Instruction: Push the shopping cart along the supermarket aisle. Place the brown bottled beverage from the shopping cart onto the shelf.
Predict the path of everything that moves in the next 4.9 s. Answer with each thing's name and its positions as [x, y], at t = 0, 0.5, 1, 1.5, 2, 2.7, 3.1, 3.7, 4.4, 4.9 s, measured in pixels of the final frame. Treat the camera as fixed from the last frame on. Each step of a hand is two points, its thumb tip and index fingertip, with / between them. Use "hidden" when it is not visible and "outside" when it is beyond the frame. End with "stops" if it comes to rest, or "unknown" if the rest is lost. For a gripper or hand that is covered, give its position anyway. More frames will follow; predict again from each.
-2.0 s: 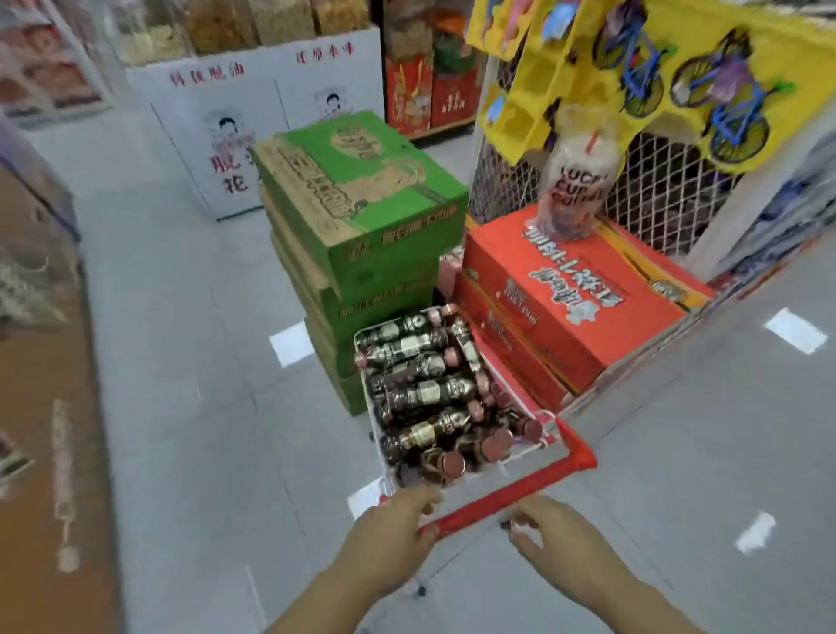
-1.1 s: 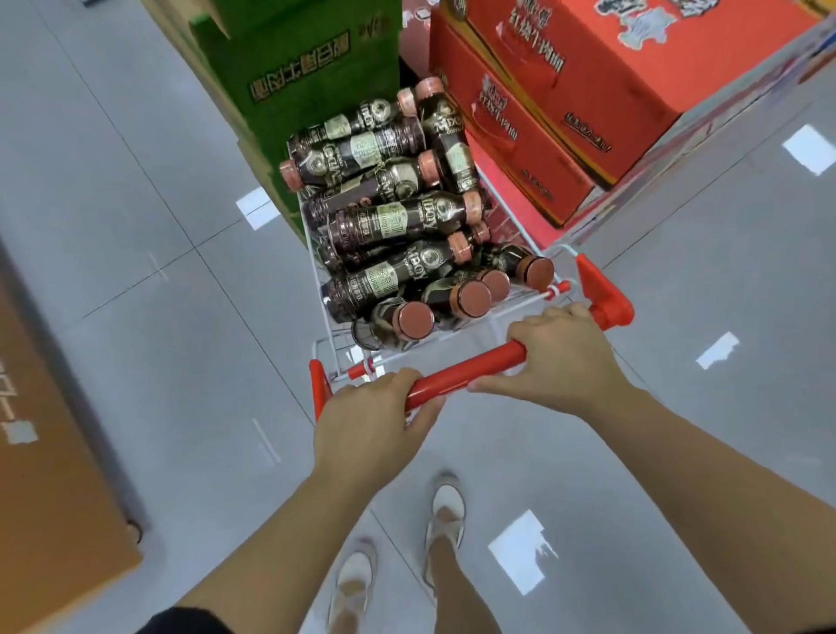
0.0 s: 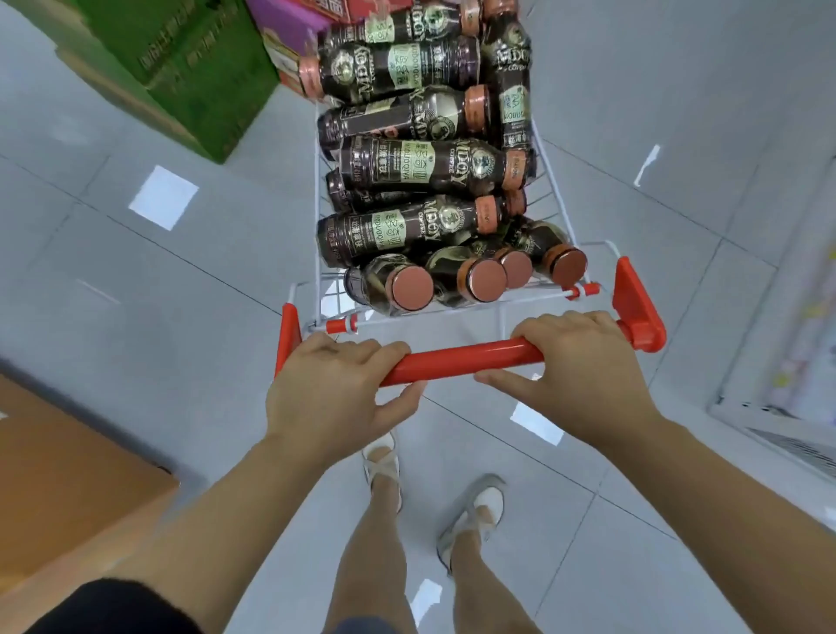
shopping cart with red handle: [438, 222] [634, 210] [801, 113] outside outside outside outside outside outside outside
brown coffee bottle: [392, 282] [392, 282] [392, 282] [392, 282] [392, 282] [392, 282] [392, 282] [392, 282] [392, 282] outside
brown coffee bottle: [464, 275] [464, 275] [464, 275] [464, 275] [464, 275] [464, 275] [464, 275] [464, 275] [464, 275] outside
left hand: [418, 373]/[399, 349] [561, 336]/[520, 313] [722, 210]/[657, 196] outside/[816, 58] outside outside outside outside outside outside
right hand: [474, 371]/[516, 359] [669, 372]/[682, 380] [802, 254]/[818, 288] outside outside outside outside outside outside outside

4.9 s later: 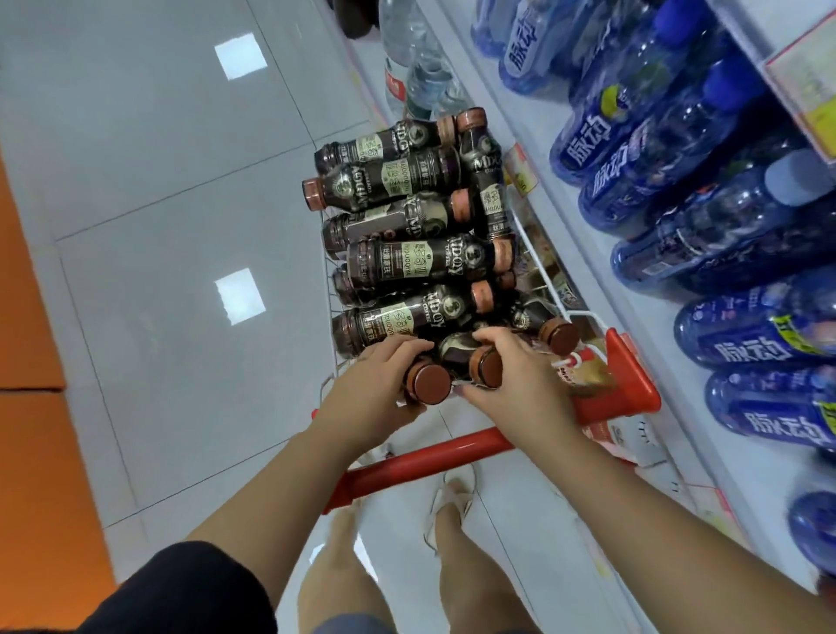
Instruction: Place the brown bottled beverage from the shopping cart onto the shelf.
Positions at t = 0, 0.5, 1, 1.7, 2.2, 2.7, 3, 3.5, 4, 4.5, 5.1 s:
brown coffee bottle: [415, 376] [355, 313] hidden hidden hidden hidden hidden hidden hidden hidden hidden
brown coffee bottle: [470, 359] [478, 341] hidden hidden hidden hidden hidden hidden hidden hidden hidden
left hand: [424, 405]/[431, 338] [411, 374]/[413, 277] unknown
right hand: [455, 379]/[472, 329] [457, 352]/[500, 322] unknown

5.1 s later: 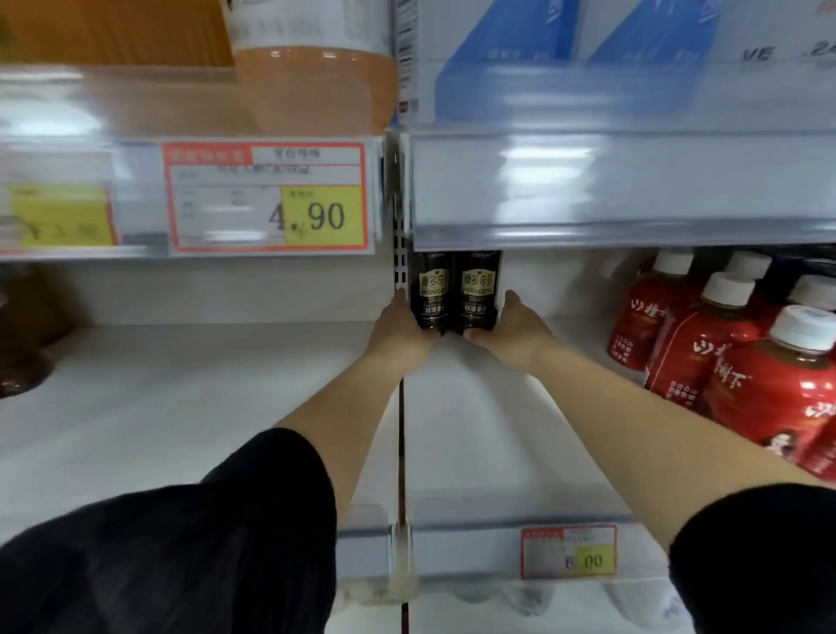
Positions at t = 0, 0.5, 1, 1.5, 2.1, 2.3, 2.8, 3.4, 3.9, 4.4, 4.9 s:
brown coffee bottle: hidden hidden outside outside outside outside outside outside outside outside [391, 435]
brown coffee bottle: hidden hidden outside outside outside outside outside outside outside [314, 592] [542, 342]
left hand: [446, 328]/[421, 292] outside/[108, 608] outside outside outside outside outside outside outside outside/[117, 558] [433, 398]/[416, 403]
right hand: [465, 331]/[496, 297] outside outside outside outside outside outside outside outside [255, 583]/[413, 473] [518, 325]/[570, 284]

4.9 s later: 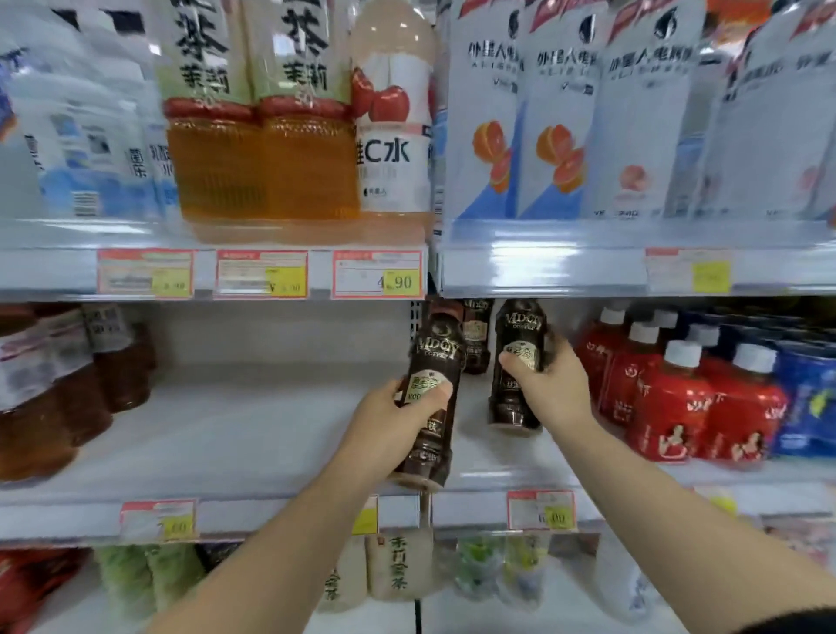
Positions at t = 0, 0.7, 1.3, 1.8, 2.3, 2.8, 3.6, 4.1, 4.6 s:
brown coffee bottle: [431, 392] [454, 372] [455, 370] [499, 364] [520, 351] [521, 348] hidden hidden hidden
brown coffee bottle: [519, 363] [514, 337] [513, 332] [529, 332] hidden hidden hidden hidden hidden
left hand: [450, 386]/[438, 394] [471, 366]/[451, 359] [473, 376]/[440, 345] [525, 371]/[479, 330] [470, 399]/[457, 366] [473, 402]/[463, 376] outside outside outside
right hand: [502, 352]/[536, 327] [502, 356]/[523, 329] [501, 361]/[517, 343] [494, 406]/[490, 371] [516, 369]/[520, 339] [517, 376]/[527, 349] outside outside outside

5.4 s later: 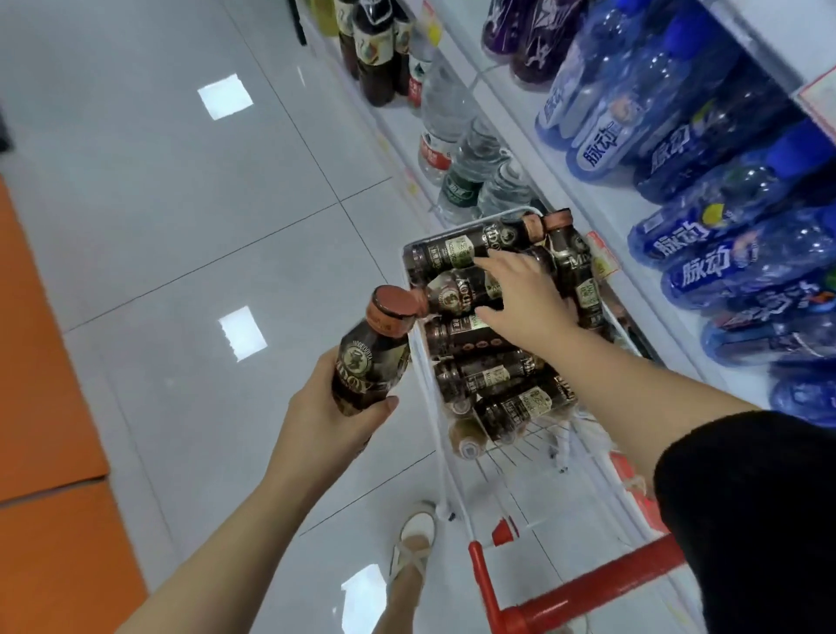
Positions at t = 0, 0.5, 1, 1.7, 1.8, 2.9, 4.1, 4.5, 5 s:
brown coffee bottle: [371, 359] [354, 372] hidden hidden hidden hidden hidden hidden hidden
left hand: [392, 399]/[368, 358] [379, 415]/[352, 371] outside unknown
right hand: [476, 303]/[475, 252] [458, 310]/[447, 244] unknown

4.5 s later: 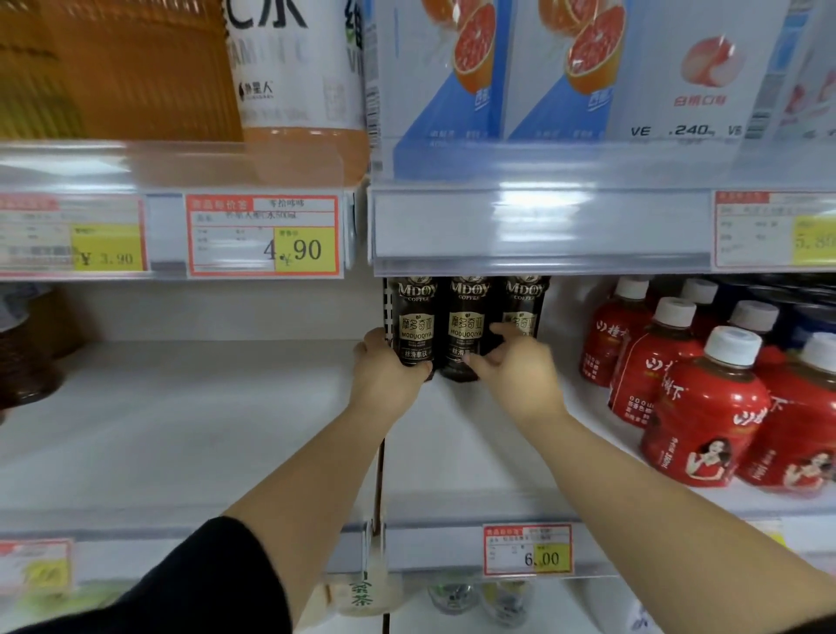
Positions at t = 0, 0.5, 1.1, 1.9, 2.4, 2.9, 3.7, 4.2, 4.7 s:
brown coffee bottle: [521, 314] [516, 325] [516, 327] hidden hidden hidden hidden hidden [501, 366]
brown coffee bottle: [465, 327] [469, 324] [469, 325] hidden hidden hidden hidden hidden [423, 305]
brown coffee bottle: outside outside outside outside outside outside outside outside [322, 420]
brown coffee bottle: outside outside outside outside outside outside outside outside [407, 510]
left hand: [428, 365]/[387, 336] [480, 397]/[483, 338] [497, 396]/[490, 342] outside outside outside outside outside [248, 624]/[200, 502]
right hand: [471, 352]/[488, 342] [503, 362]/[520, 333] [504, 362]/[522, 334] outside outside outside outside outside [384, 460]/[428, 440]

